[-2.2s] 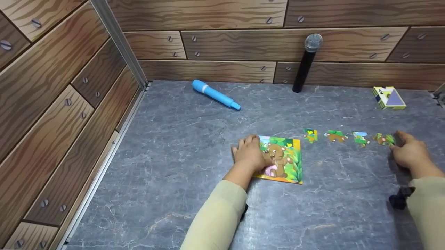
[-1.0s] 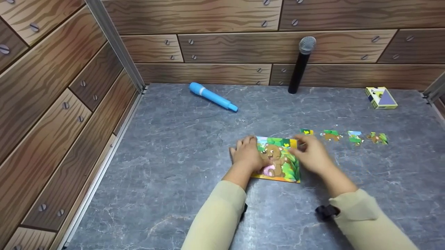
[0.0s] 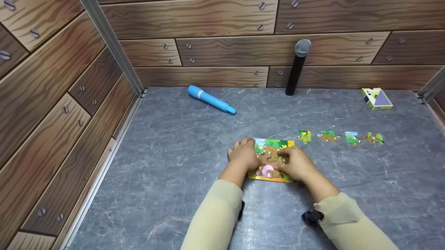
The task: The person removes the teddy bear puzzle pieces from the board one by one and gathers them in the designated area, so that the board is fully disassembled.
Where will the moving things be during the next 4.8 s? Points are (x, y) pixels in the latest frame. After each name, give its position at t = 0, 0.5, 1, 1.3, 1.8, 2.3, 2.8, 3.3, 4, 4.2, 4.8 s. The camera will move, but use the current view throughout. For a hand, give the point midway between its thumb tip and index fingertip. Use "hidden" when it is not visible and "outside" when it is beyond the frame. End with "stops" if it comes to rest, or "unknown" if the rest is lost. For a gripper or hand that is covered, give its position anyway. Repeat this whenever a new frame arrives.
brown bear-face puzzle piece: (272, 159) (272, 159) (272, 159) (272, 158) (273, 157) (289, 155) (305, 156) stops
right hand: (280, 162) (280, 162) (281, 162) (282, 161) (284, 159) (299, 155) (314, 157) (316, 159) (316, 159) (313, 157) (285, 157)

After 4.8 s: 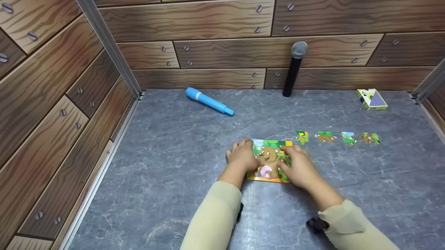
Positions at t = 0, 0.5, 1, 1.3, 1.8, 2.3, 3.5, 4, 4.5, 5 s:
brown and green bear-arm puzzle piece: (259, 158) (259, 158) (260, 160) (259, 158) (260, 159) (261, 159) (298, 147) (329, 150) (332, 156) (331, 159)
right hand: (283, 158) (269, 161) (269, 162) (269, 162) (271, 161) (269, 160) (307, 149) (338, 152) (340, 158) (339, 161)

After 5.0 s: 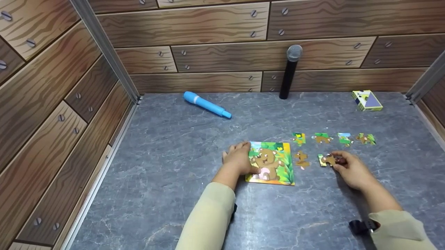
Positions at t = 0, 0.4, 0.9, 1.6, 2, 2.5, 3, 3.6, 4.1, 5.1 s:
right hand: (336, 162) (336, 162) (337, 162) (314, 161) (293, 172) (290, 177) (289, 177) (290, 177) (289, 177) (293, 175)

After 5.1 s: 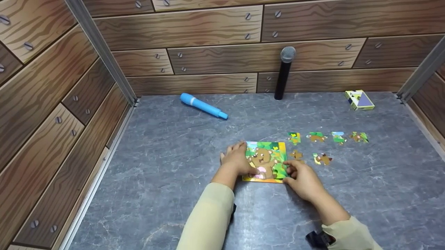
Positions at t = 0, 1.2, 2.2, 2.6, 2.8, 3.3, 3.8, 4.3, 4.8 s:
green leafy corner puzzle piece: (280, 171) (341, 153) (347, 160) stops
right hand: (288, 173) (348, 155) (355, 162) (355, 162) (357, 161) (333, 155) (298, 161) (276, 171) (274, 174)

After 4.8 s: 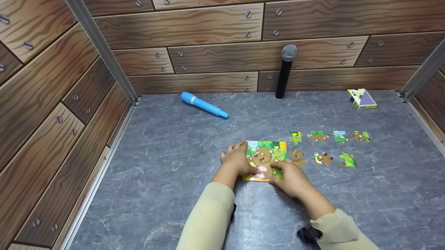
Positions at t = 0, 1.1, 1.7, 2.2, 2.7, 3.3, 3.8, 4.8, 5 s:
pink and brown puzzle piece: (266, 172) (265, 172) (266, 170) (268, 170) (287, 161) (323, 156) (354, 153) (373, 158) (373, 159)
right hand: (275, 174) (274, 173) (275, 173) (276, 172) (296, 162) (331, 156) (361, 154) (382, 159) (382, 160)

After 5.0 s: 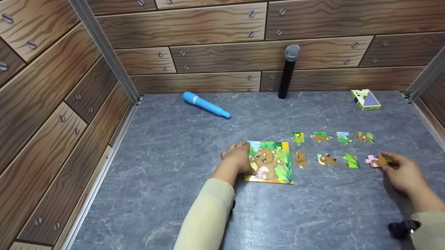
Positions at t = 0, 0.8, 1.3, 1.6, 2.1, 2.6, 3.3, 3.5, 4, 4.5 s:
right hand: (387, 162) (383, 160) (341, 152) (315, 154) (285, 164) (271, 169) (265, 174) stops

